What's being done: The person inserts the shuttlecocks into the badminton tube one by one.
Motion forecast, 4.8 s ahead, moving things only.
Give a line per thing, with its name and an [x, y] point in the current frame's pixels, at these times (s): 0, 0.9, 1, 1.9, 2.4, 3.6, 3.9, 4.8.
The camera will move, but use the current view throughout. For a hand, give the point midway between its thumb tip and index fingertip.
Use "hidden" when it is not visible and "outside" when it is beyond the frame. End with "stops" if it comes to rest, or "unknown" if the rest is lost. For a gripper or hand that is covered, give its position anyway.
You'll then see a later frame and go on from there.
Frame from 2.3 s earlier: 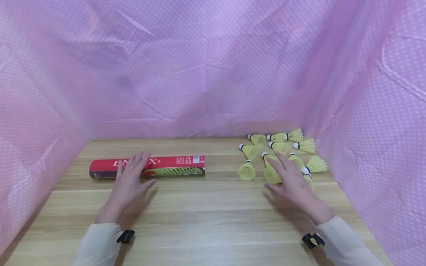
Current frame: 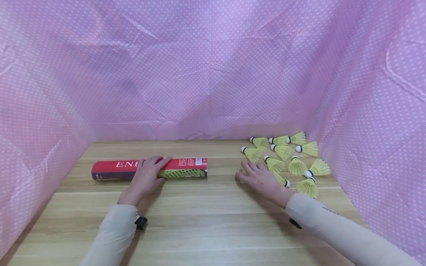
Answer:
red badminton tube: [150, 168] [149, 169] [150, 169] [151, 168] [156, 166] [164, 170] stops
yellow shuttlecock: [245, 174] hidden hidden [252, 160] [252, 157] [227, 170] stops
left hand: [164, 169] [165, 169] [165, 169] [164, 169] [165, 168] [174, 173] stops
right hand: [244, 176] [246, 178] [246, 177] [249, 162] [252, 159] [226, 171] [227, 170] [223, 169]

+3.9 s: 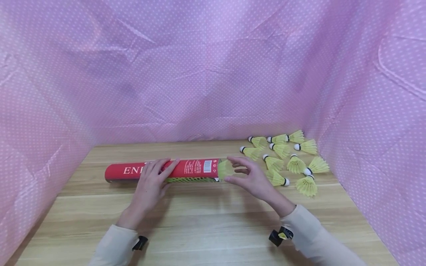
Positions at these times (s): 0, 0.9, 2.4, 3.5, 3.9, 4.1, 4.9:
right hand: [224, 169] [220, 168] [258, 175] [269, 178] stops

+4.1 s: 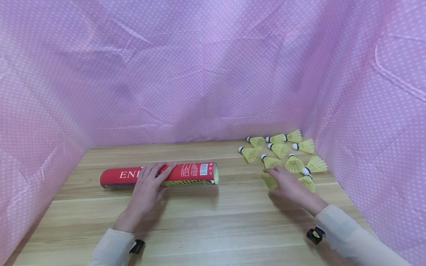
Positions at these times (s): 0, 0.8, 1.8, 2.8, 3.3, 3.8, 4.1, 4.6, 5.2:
yellow shuttlecock: [270, 180] [269, 180] [265, 176] [255, 168] [245, 167] [235, 168] [228, 168] [222, 169] [221, 170]
right hand: [267, 182] [266, 181] [260, 176] [257, 168] [253, 166] [243, 166] [236, 166] [226, 167] [223, 168]

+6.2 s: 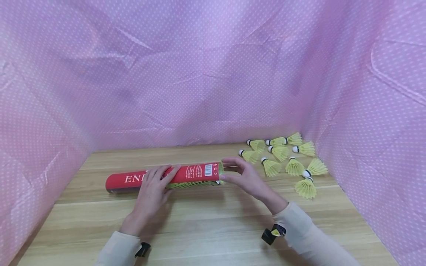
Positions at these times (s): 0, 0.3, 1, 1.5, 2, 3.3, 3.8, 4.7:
yellow shuttlecock: [306, 188] [306, 188] [306, 188] [306, 188] [306, 188] [306, 188] [315, 185] [321, 176]
right hand: [220, 170] [220, 169] [220, 168] [229, 172] [247, 182] [294, 187] [308, 182] [322, 178]

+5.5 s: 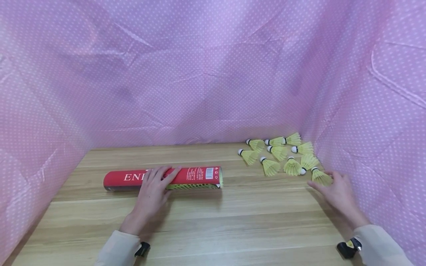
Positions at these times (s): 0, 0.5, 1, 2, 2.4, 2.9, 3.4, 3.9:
yellow shuttlecock: [321, 177] [322, 176] [320, 176] [299, 170] [281, 168] [259, 169] [241, 173] [230, 177]
right hand: [320, 178] [320, 177] [320, 177] [304, 170] [287, 168] [266, 169] [248, 171] [235, 173]

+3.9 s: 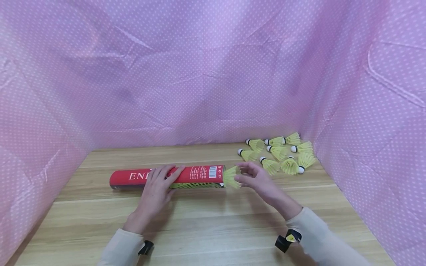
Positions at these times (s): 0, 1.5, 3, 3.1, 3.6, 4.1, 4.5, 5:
right hand: [235, 173] [228, 174] [224, 176] [224, 176] [232, 176] [262, 166] [273, 162] [272, 163]

